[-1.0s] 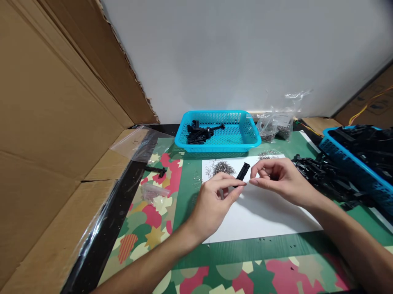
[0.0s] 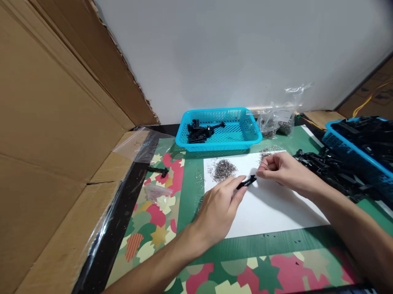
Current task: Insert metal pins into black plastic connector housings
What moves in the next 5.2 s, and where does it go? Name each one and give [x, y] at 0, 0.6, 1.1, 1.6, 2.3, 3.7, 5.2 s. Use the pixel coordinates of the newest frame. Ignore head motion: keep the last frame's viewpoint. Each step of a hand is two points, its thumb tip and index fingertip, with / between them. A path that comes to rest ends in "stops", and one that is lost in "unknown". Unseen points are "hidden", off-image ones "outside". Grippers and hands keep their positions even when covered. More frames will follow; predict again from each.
black plastic connector housing: [246, 182] [248, 184] [248, 185] [245, 183] [240, 177] [235, 166] [244, 187]
left hand: [245, 187]/[248, 177] [249, 193]/[251, 182] [249, 195]/[252, 185] [247, 191]/[251, 180] [244, 187]/[251, 178] [241, 179]/[243, 185] [251, 191]/[254, 181]
right hand: [255, 176]/[264, 177] [255, 177]/[261, 180] [249, 177]/[258, 182] [248, 173]/[260, 184] [251, 167]/[254, 168] [250, 182]/[245, 183] [252, 177]/[259, 182]

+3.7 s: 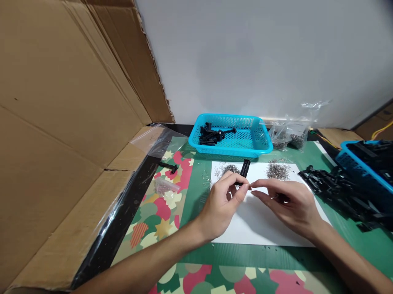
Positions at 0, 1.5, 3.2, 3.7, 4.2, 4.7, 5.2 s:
black plastic connector housing: [244, 171] [251, 193] [250, 191] [256, 198] [257, 199] [258, 198] [251, 198]
thin metal rod tool: hidden hidden hidden [285, 188] [287, 181] [288, 174] [288, 180]
left hand: [249, 184]/[250, 191] [257, 198]/[261, 188] [255, 195]/[262, 187] [257, 206]/[263, 197] [258, 207]/[264, 200] [259, 207]/[266, 200] [258, 203]/[262, 192]
right hand: [258, 189]/[252, 189] [259, 185]/[265, 191] [259, 186]/[262, 189] [296, 163]/[270, 164] [273, 163]/[272, 192] [270, 161]/[271, 192] [303, 158]/[278, 184]

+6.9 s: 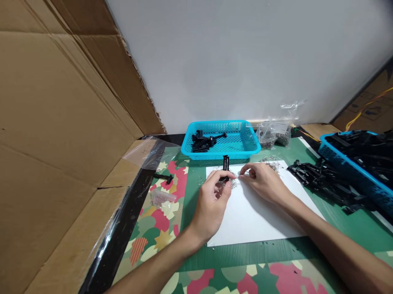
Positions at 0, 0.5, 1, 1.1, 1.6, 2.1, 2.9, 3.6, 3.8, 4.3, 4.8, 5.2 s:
black plastic connector housing: [225, 167] [225, 166] [224, 166] [226, 166] [228, 168] [232, 173] [227, 170] [238, 174] [237, 169] stops
left hand: [232, 182]/[234, 181] [231, 181]/[234, 180] [232, 181]/[234, 179] [235, 181]/[236, 182] [234, 179]/[235, 184] [238, 183]/[239, 189] [234, 180]/[238, 182] [237, 179]/[239, 181] [236, 178]/[232, 170] [239, 182]/[240, 172] [240, 181]/[240, 172] [240, 181]/[237, 175]
right hand: [242, 175]/[241, 176] [244, 171]/[245, 175] [240, 177]/[242, 183] [239, 178]/[242, 184] [237, 181]/[237, 183] [237, 180]/[239, 184] [242, 178]/[240, 181] [247, 179]/[243, 181] [247, 182]/[243, 185] [250, 181]/[245, 186] [250, 184]/[245, 190] [251, 185]/[242, 191]

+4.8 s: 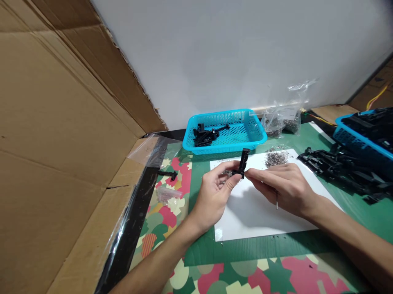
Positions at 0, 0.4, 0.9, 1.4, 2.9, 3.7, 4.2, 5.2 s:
black plastic connector housing: [243, 163] [242, 164] [246, 168] [245, 176] [256, 193] [252, 190] [253, 191] [260, 182]
thin metal rod tool: [277, 201] [278, 202] [275, 194] [278, 187] [264, 166] [256, 165] [257, 168] hidden
left hand: [245, 175]/[244, 166] [245, 175]/[242, 168] [241, 171]/[244, 168] [248, 181]/[243, 162] [254, 199]/[253, 193] [250, 194]/[252, 188] [254, 197]/[255, 192] [251, 188]/[250, 182]
right hand: [257, 178]/[251, 185] [257, 179]/[248, 185] [253, 177]/[246, 181] [254, 176]/[251, 182] [253, 170]/[260, 183] [248, 173]/[253, 185] [249, 174]/[257, 189] [278, 147]/[279, 167]

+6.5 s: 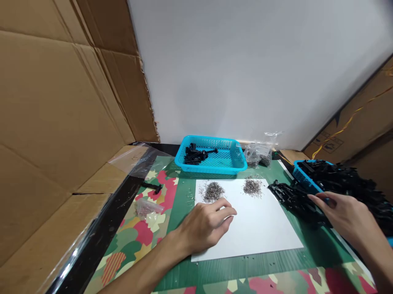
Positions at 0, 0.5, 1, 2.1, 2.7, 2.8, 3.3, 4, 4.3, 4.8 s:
black plastic connector housing: hidden hidden [203, 156] [215, 188] [211, 199] [205, 193] [210, 181] [219, 194] [225, 200] [223, 198]
left hand: [228, 218]/[237, 216] [228, 223]/[234, 223] [227, 232]/[229, 231] [213, 187]/[215, 184] [228, 194]/[224, 205] [222, 186]/[220, 199] [216, 181]/[216, 185] [227, 190]/[224, 194] [233, 195]/[227, 200] [230, 194]/[227, 200]
right hand: [308, 194]/[314, 202] [256, 172]/[259, 175] [203, 162]/[203, 156] [227, 190]/[224, 187] [236, 197]/[233, 189] [242, 185]/[240, 184] [232, 196]/[230, 196] [237, 188]/[236, 193] [231, 194]/[230, 199] [233, 193]/[229, 193]

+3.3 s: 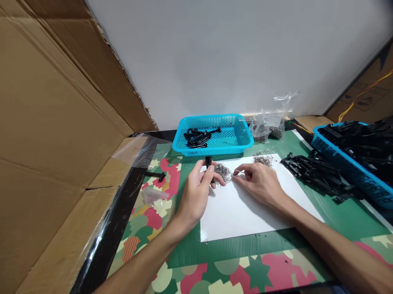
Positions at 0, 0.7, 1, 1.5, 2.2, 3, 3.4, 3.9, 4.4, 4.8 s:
black plastic connector housing: [209, 164] [219, 177] [226, 183] [224, 180] [224, 176] [230, 167] [231, 169] [231, 168] [233, 168] [235, 170]
thin metal rod tool: hidden [250, 165] [244, 172] [247, 170] hidden hidden hidden [259, 195] [255, 197] [255, 199]
left hand: [215, 164]/[216, 167] [227, 172]/[225, 176] [234, 177]/[229, 182] [232, 176]/[229, 182] [234, 180]/[231, 177] [234, 182]/[230, 170] [233, 183]/[229, 173] [234, 183]/[228, 172] [234, 182]/[230, 173] [234, 182]/[231, 173]
right hand: [236, 176]/[235, 176] [239, 168]/[240, 173] [232, 176]/[233, 181] [235, 174]/[231, 175] [236, 180]/[235, 182] [242, 179]/[238, 178] [241, 181]/[236, 183] [244, 181]/[237, 186] stops

